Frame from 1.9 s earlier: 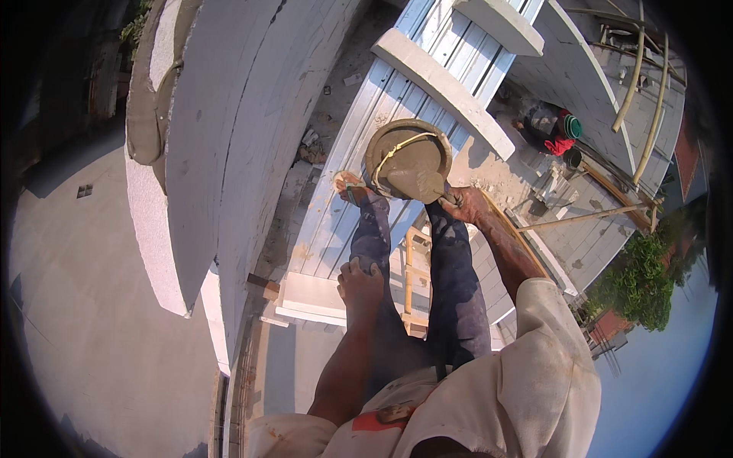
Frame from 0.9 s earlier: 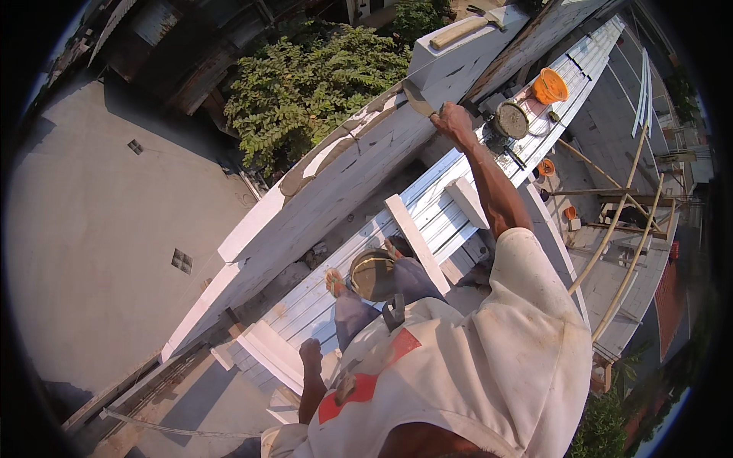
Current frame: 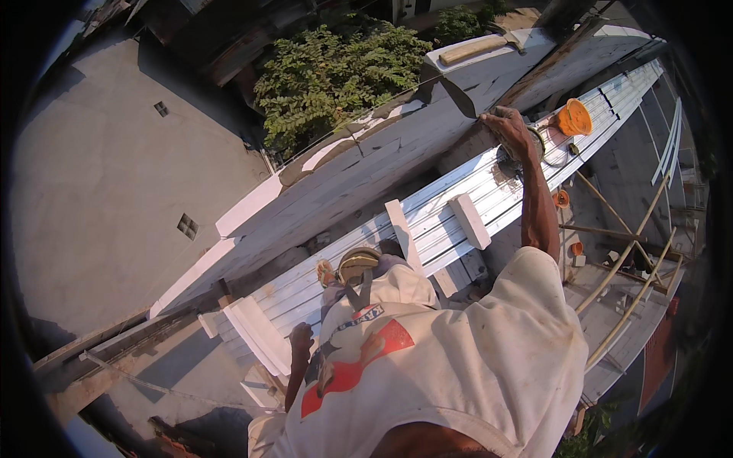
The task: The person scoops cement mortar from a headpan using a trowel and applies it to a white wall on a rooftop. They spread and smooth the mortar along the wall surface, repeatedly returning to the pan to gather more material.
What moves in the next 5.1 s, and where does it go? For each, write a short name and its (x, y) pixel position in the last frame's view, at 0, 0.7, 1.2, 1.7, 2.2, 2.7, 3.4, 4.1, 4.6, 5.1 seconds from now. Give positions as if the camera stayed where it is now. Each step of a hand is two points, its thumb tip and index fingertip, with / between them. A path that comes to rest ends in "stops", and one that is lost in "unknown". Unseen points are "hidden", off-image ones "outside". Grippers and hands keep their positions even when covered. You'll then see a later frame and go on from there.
metal trowel with wooden handle: (463, 102) (485, 138) (424, 233) (416, 218) stops
long white concrete block: (403, 235) (403, 235) (403, 235) (403, 235) (404, 239) (420, 252) (279, 233) (293, 118) (311, 135) (314, 138)
left hand: (312, 333)/(308, 331) (304, 329)/(305, 330) (339, 336)/(322, 323) (342, 335)/(322, 317) (339, 332)/(319, 315) (342, 314)/(328, 295) (244, 280)/(222, 228) (252, 176)/(227, 136) (288, 168)/(269, 132) (291, 172)/(273, 138)
right hand: (483, 117)/(486, 123) (492, 160)/(497, 166) (422, 251)/(429, 250) (418, 236)/(425, 236) (408, 269)/(419, 258) (424, 286)/(434, 270) (341, 225)/(305, 190) (330, 112)/(285, 95) (366, 125)/(325, 100) (364, 126)/(326, 106)

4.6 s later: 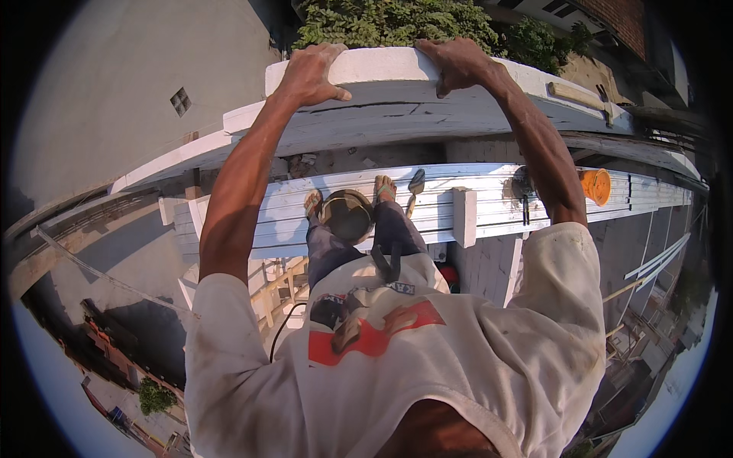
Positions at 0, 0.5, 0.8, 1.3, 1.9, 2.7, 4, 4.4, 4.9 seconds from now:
long white concrete block: (384, 71) (384, 75) (388, 79) (395, 78) (428, 77) (430, 79) (376, 79) (362, 82) (361, 79)
claw hammer with wooden handle: (582, 98) (582, 98) (582, 98) (582, 98) (581, 108) (560, 107) (555, 105) (543, 69) (552, 94)
left hand: (343, 93)/(342, 46) (342, 97)/(341, 53) (341, 99)/(339, 53) (336, 103)/(337, 55) (405, 92)/(435, 60) (411, 91)/(442, 59) (416, 86)/(447, 62) (436, 79)/(458, 61) (434, 78)/(453, 62)
right hand: (446, 93)/(419, 47) (442, 93)/(415, 52) (439, 92)/(413, 53) (504, 50)/(526, 35) (572, 88)/(583, 103) (553, 128)/(560, 129) (549, 127)/(556, 134) (546, 96)/(546, 100) (544, 122)/(547, 118)

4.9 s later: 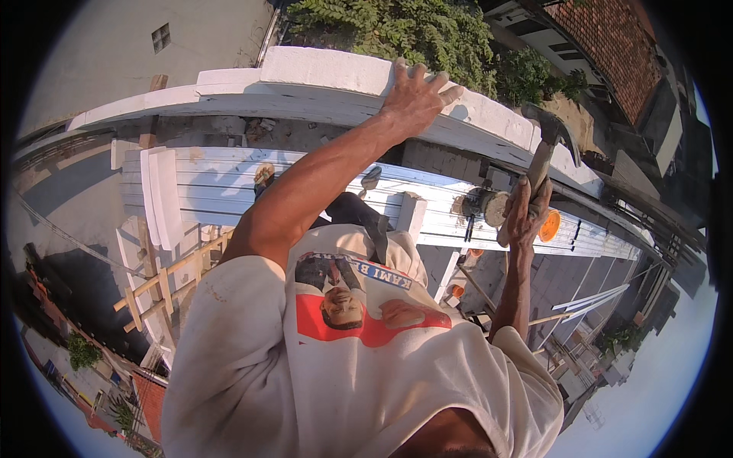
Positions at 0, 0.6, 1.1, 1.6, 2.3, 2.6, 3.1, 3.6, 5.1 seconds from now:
long white concrete block: (361, 78) (376, 89) (355, 73) (369, 71) (353, 77) (363, 76) (372, 82) (364, 79) (345, 85)
claw hammer with wooden handle: (542, 157) (537, 166) (496, 49) (363, 27) (207, 56) (435, 20) (509, 154) (501, 126) (472, 109)
left hand: (433, 100)/(459, 91) (417, 100)/(457, 92) (443, 106)/(463, 94) (452, 105)/(463, 93) (464, 110)/(472, 98) (444, 102)/(463, 90) (420, 100)/(452, 79) (427, 101)/(452, 78) (233, 242)/(243, 251)
right hand: (524, 180)/(527, 175) (529, 185)/(535, 182) (501, 77)/(501, 72) (259, 48)/(243, 40) (246, 32)/(237, 20) (444, 80)/(459, 43) (494, 182)/(505, 168) (505, 153)/(513, 130) (356, 265)/(357, 261)

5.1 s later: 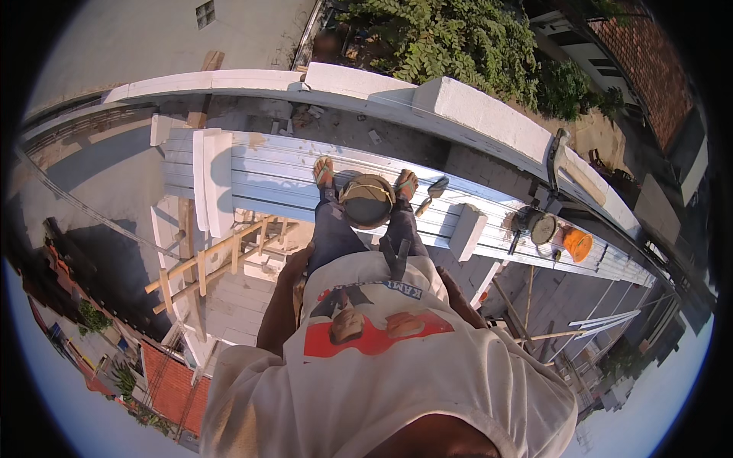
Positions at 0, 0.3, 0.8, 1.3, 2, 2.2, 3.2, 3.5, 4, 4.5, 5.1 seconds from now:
metal trowel with wooden handle: (434, 191) (434, 191) (434, 191) (434, 191) (434, 191) (434, 191) (434, 191) (434, 191) (434, 191) (431, 206) (429, 197)
left hand: (312, 243)/(317, 251) (311, 248)/(310, 252) (313, 248)/(314, 253) (310, 234)/(315, 237) (273, 247)/(279, 251) (268, 238)/(272, 243) (192, 198)/(195, 189) (197, 202)/(199, 182) (211, 194)/(206, 162) (217, 209)/(208, 182) (216, 214)/(210, 187)
right hand: (429, 274)/(429, 270) (419, 275)/(419, 271) (414, 279)/(413, 270) (432, 255)/(432, 249) (367, 179)/(369, 170) (341, 171)/(342, 164) (270, 188)/(275, 174) (261, 243)/(268, 240) (327, 248)/(332, 248) (412, 209)/(422, 208) (419, 206)/(426, 207)

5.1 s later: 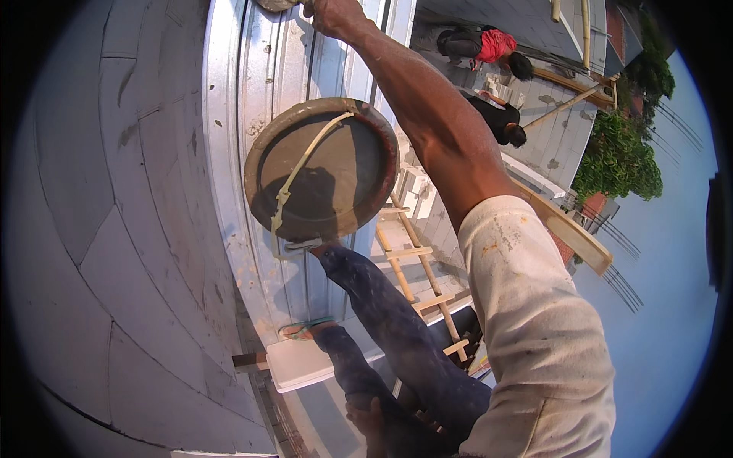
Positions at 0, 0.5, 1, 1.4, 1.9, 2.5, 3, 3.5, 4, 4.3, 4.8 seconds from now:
metal trowel with wooden handle: (286, 5) (425, 139) (393, 213) (361, 262) outside (223, 443) (235, 447) (301, 410) (365, 205) (353, 299) outside
left hand: (377, 399)/(345, 403) (365, 404)/(335, 405) (345, 397)/(324, 400) (340, 398)/(321, 401) (331, 399)/(314, 397) (361, 398)/(349, 396) (367, 393)/(355, 392) (363, 396)/(349, 395) (353, 401)/(337, 400) (355, 399)/(339, 398) (359, 394)/(344, 393)
right hand: (317, 21)/(318, 4) (372, 196)/(383, 176) (390, 198)/(401, 187) (370, 221)/(379, 227) (284, 413)/(278, 404) (243, 393)/(227, 402) (254, 402)/(235, 413) (331, 355)/(337, 344) (371, 165)/(381, 155) (374, 235)/(383, 236) (267, 424)/(262, 419)

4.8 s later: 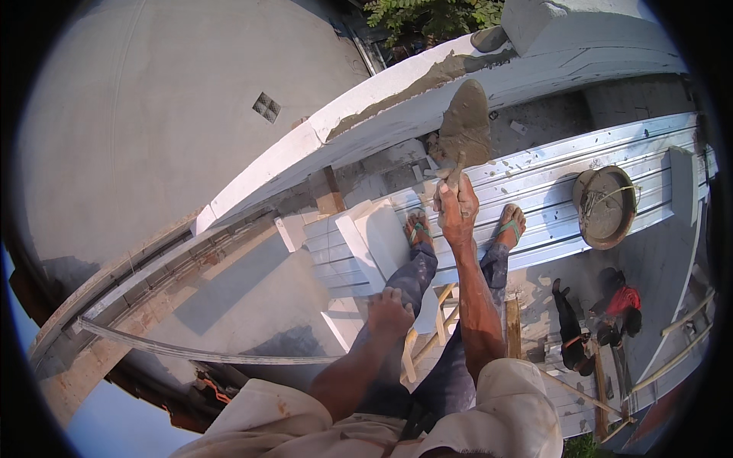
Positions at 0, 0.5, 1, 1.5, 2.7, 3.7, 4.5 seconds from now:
metal trowel with wooden handle: (464, 133) (348, 170) (308, 179) (377, 221) (582, 238) (342, 128) (559, 243)
right hand: (447, 186)/(444, 180) (374, 193)/(372, 176) (333, 205)/(331, 196) (379, 251)/(391, 239) (565, 262)/(558, 268) (381, 156)/(373, 133) (545, 262)/(539, 271)

